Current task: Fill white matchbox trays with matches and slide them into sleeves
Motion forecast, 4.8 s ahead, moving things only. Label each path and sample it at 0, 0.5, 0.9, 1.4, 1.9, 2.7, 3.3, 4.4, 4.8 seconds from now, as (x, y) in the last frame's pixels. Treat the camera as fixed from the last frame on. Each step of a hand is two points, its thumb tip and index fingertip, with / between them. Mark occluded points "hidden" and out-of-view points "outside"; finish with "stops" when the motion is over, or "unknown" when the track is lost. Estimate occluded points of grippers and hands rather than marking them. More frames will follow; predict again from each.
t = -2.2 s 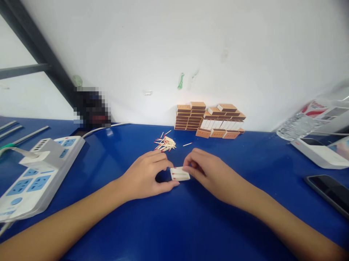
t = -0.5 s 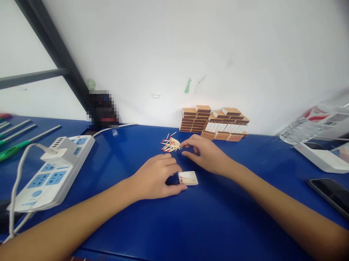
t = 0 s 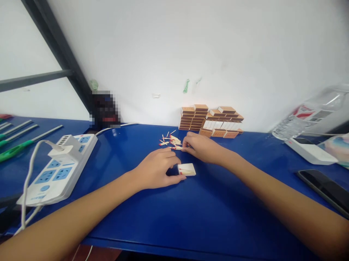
right hand: (183, 147)/(185, 149) (201, 155)/(202, 157) (196, 167)/(196, 171) (200, 169)/(206, 170) (187, 158)/(189, 162) (192, 158)/(193, 160) (192, 147)/(194, 150) (181, 150)/(185, 149) (193, 153)/(195, 157)

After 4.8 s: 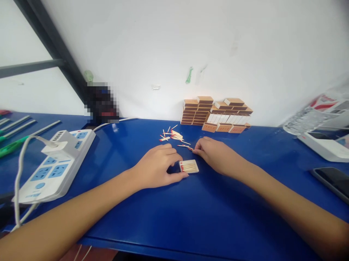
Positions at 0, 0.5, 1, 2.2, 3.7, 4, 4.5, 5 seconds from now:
white matchbox tray: (189, 167) (189, 165) (189, 165) (191, 170) (189, 166) (183, 158) (187, 165) (189, 166)
small bunch of red-tipped matches: hidden hidden hidden hidden (177, 136) (177, 136) (176, 135) (195, 149)
left hand: (188, 175)/(183, 165) (188, 173)/(183, 164) (190, 174)/(181, 167) (190, 179)/(184, 168) (189, 175)/(182, 166) (184, 166)/(175, 161) (187, 173)/(180, 165) (188, 176)/(182, 167)
right hand: (196, 149)/(198, 153) (200, 153)/(203, 158) (192, 164)/(195, 168) (192, 153)/(194, 155) (188, 146)/(191, 146) (187, 143)/(191, 146) (176, 138)/(180, 136) (198, 151)/(205, 152)

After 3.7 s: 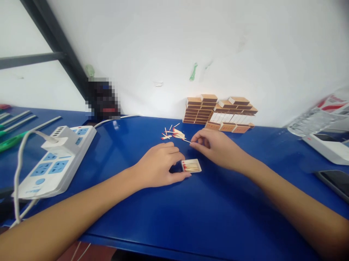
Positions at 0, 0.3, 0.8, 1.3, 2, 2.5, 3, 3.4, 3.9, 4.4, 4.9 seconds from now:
white matchbox tray: (191, 166) (185, 158) (189, 165) (191, 166) (194, 166) (193, 165) stops
small bunch of red-tipped matches: (179, 135) (179, 135) (178, 134) (197, 149) (200, 147) (199, 149) (192, 163) (192, 164) (190, 165) stops
left hand: (191, 175)/(183, 166) (186, 166)/(177, 160) (189, 173)/(182, 165) (190, 176)/(184, 167) (191, 175)/(187, 164) (191, 174)/(187, 164) (191, 172)/(185, 164) (191, 172)/(185, 165) stops
right hand: (190, 145)/(193, 146) (189, 142)/(194, 146) (178, 137)/(182, 135) (200, 150)/(207, 152) (204, 151)/(208, 153) (204, 151)/(209, 156) (198, 160)/(201, 162) (197, 165)/(199, 165) (193, 165)/(198, 168) (190, 165)/(194, 168) (195, 161)/(196, 165)

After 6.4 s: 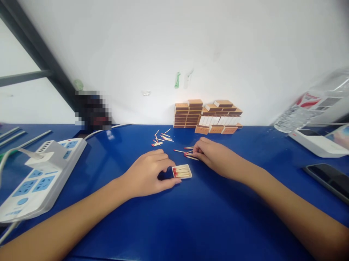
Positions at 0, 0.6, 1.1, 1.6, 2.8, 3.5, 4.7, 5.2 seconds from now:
right hand: (195, 152)/(197, 157) (194, 152)/(196, 156) (185, 166)/(187, 169) (182, 167)/(184, 170) (192, 151)/(196, 155) (192, 155)/(194, 159) (197, 143)/(196, 144) (192, 143)/(192, 147)

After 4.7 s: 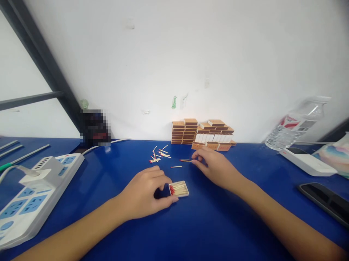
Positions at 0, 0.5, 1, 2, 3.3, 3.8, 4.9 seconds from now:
white matchbox tray: (179, 189) (178, 188) (176, 185) (176, 188) (176, 189) (179, 189) (173, 180)
pair of red-tipped matches: (186, 160) (185, 163) (177, 183) hidden hidden hidden hidden
left hand: (178, 202)/(175, 191) (175, 198)/(173, 187) (175, 193)/(172, 184) (175, 195)/(170, 188) (177, 198)/(169, 193) (177, 199)/(172, 190) (172, 189)/(168, 182)
right hand: (194, 160)/(193, 161) (190, 160)/(190, 164) (184, 178)/(185, 182) (183, 188)/(185, 192) (181, 188)/(183, 195) (182, 168)/(182, 167) (189, 165)/(190, 168)

